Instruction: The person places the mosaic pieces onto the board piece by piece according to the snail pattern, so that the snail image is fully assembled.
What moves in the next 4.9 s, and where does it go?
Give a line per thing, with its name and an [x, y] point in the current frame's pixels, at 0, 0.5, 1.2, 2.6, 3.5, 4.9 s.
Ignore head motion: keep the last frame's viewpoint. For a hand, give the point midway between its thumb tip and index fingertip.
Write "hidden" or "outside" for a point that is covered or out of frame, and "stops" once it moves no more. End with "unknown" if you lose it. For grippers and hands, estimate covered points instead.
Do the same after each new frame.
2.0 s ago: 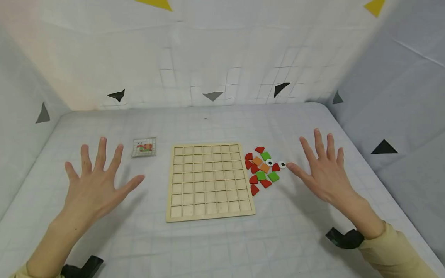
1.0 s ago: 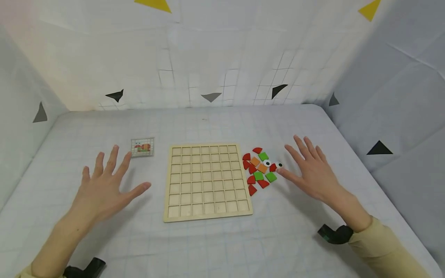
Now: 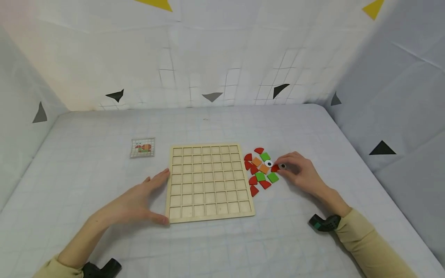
red quarter-circle tile: [275, 168] [277, 167] [276, 160] [232, 160] [228, 163] [228, 166]
right hand: [282, 169] [280, 169] [281, 164] [235, 163] [231, 166] [241, 157]

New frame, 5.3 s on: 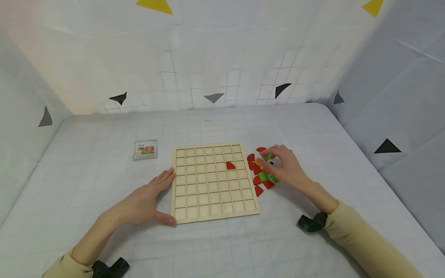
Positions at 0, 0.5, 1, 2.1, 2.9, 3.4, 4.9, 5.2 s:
red quarter-circle tile: [256, 169] [256, 169] [258, 169] [256, 169] [253, 175] [252, 176] [231, 174] [231, 174]
right hand: [265, 160] [263, 172] [262, 171] [261, 169] [257, 175] [256, 177] [237, 173] [239, 171]

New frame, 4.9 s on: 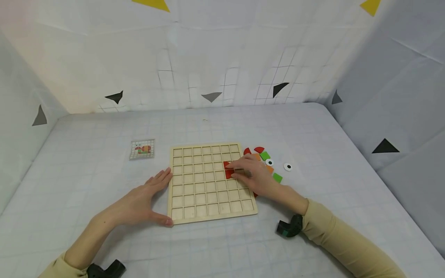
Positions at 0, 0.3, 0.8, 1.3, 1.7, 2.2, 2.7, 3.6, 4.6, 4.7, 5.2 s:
orange square tile: [257, 157] [257, 157] [257, 157] [257, 157] [257, 157] [256, 157] [257, 158] [244, 159] [220, 164] stops
right hand: [234, 173] [237, 170] [237, 171] [253, 159] [266, 157] [265, 158] [265, 159] [253, 160] [227, 164] stops

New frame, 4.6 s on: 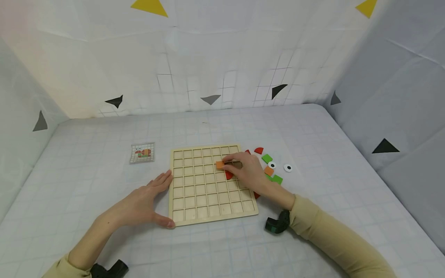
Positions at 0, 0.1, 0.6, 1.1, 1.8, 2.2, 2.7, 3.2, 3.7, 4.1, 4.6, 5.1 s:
right hand: [227, 165] [226, 165] [226, 166] [225, 167] [230, 164] [250, 162] [274, 166] [276, 170] stops

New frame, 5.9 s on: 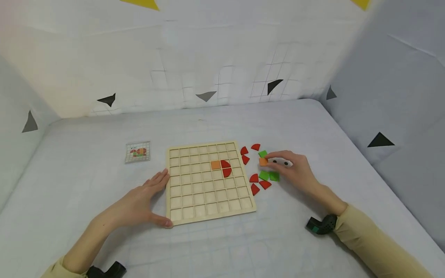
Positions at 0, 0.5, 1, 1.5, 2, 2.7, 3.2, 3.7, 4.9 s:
orange square tile: [264, 161] [239, 165] [222, 171] [217, 173] stops
right hand: [272, 164] [248, 165] [230, 170] [224, 173] [224, 174] [223, 175] [227, 170] [251, 150] [251, 152]

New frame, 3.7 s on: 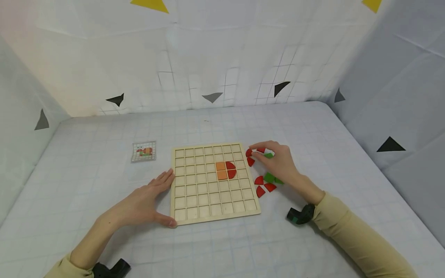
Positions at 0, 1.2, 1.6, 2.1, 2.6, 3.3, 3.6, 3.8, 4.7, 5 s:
red quarter-circle tile: [249, 153] [249, 154] [250, 154] [249, 155] [244, 156] [222, 167] [217, 167] [212, 167] stops
right hand: [256, 151] [257, 154] [257, 154] [257, 154] [251, 156] [228, 166] [223, 166] [218, 166] stops

